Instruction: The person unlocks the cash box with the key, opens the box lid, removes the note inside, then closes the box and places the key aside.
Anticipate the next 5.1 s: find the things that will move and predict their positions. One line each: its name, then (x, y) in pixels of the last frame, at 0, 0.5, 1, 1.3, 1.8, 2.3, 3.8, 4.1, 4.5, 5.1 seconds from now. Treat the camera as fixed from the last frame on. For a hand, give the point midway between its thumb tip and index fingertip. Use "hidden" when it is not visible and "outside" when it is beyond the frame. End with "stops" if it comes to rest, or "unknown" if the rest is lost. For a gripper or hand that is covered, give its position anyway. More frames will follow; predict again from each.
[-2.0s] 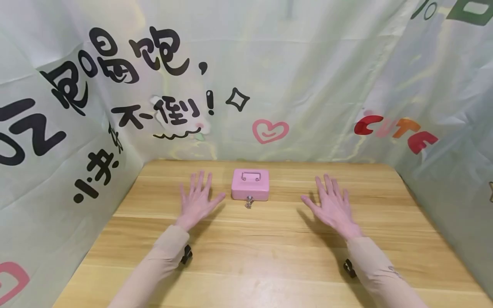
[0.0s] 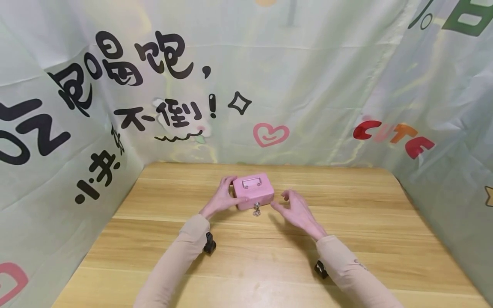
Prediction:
pink metal cash box: (253, 191) (254, 193) (254, 193) (254, 194) (254, 193) (255, 193) (254, 195) (255, 197) (256, 200) (258, 202)
small silver keys on a ring: (257, 209) (260, 210) (260, 211) (261, 211) (261, 212) (261, 212) (256, 221) stops
left hand: (246, 188) (247, 191) (247, 193) (247, 192) (247, 192) (247, 192) (247, 193) (246, 194) (246, 195) (244, 201)
right hand: (282, 200) (271, 209) (266, 212) (266, 213) (267, 214) (270, 214) (278, 207) (276, 200) (276, 201) (279, 203)

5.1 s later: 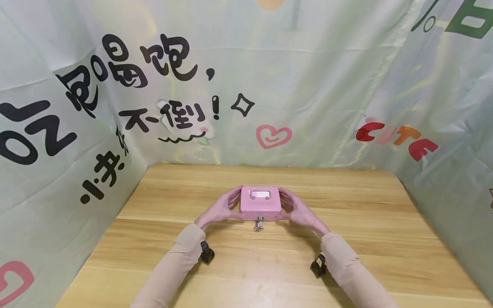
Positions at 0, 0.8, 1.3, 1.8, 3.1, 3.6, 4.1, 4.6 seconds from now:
left hand: (247, 203) (246, 196) (246, 190) (247, 189) (248, 204) stops
right hand: (282, 204) (282, 193) (284, 184) (280, 187) (280, 200) (270, 200) (261, 203) (261, 206)

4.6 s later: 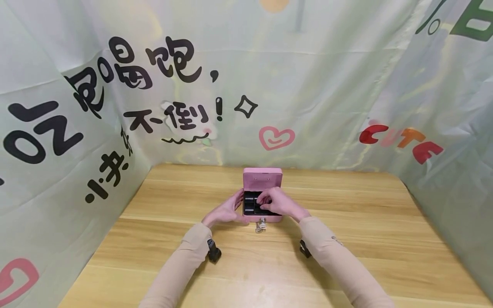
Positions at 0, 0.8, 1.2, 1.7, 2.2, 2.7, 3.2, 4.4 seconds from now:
black plastic coin tray: (261, 204) (261, 203) (261, 200) (271, 198) (290, 197) (306, 195) stops
right hand: (264, 207) (264, 206) (265, 203) (275, 202) (294, 202) (311, 200) stops

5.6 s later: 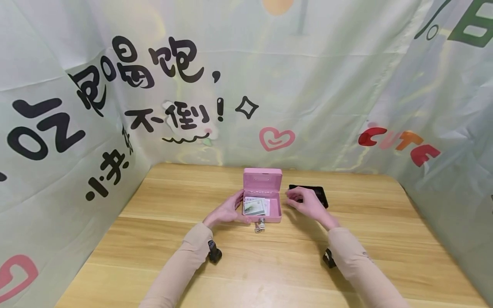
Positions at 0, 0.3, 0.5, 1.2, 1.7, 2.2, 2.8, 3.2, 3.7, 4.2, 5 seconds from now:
stack of white and green notes: (254, 207) (254, 207) (254, 207) (254, 207) (254, 207) (254, 208) (254, 207) (254, 207) (255, 204) (263, 199) (278, 203)
right hand: (291, 200) (280, 201) (274, 201) (267, 199) (264, 199) (261, 199) (259, 201) (259, 203) (263, 199) (272, 194) (289, 198)

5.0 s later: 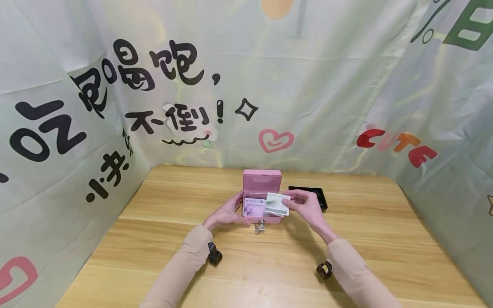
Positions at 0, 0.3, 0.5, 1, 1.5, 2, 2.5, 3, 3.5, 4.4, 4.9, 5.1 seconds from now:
stack of white and green notes: (277, 204) (282, 206) (286, 208) (296, 215) (301, 221) stops
right hand: (288, 199) (294, 201) (298, 203) (306, 210) (310, 215) (311, 217) (311, 218) (311, 218) (310, 218) (312, 217) (316, 214) (317, 210)

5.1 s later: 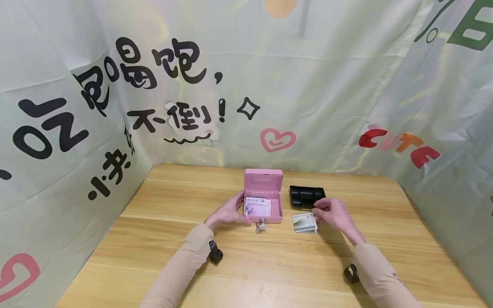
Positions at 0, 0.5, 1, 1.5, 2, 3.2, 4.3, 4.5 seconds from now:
right hand: (318, 210) (312, 205) (301, 202) (287, 197) (270, 200) (263, 204) stops

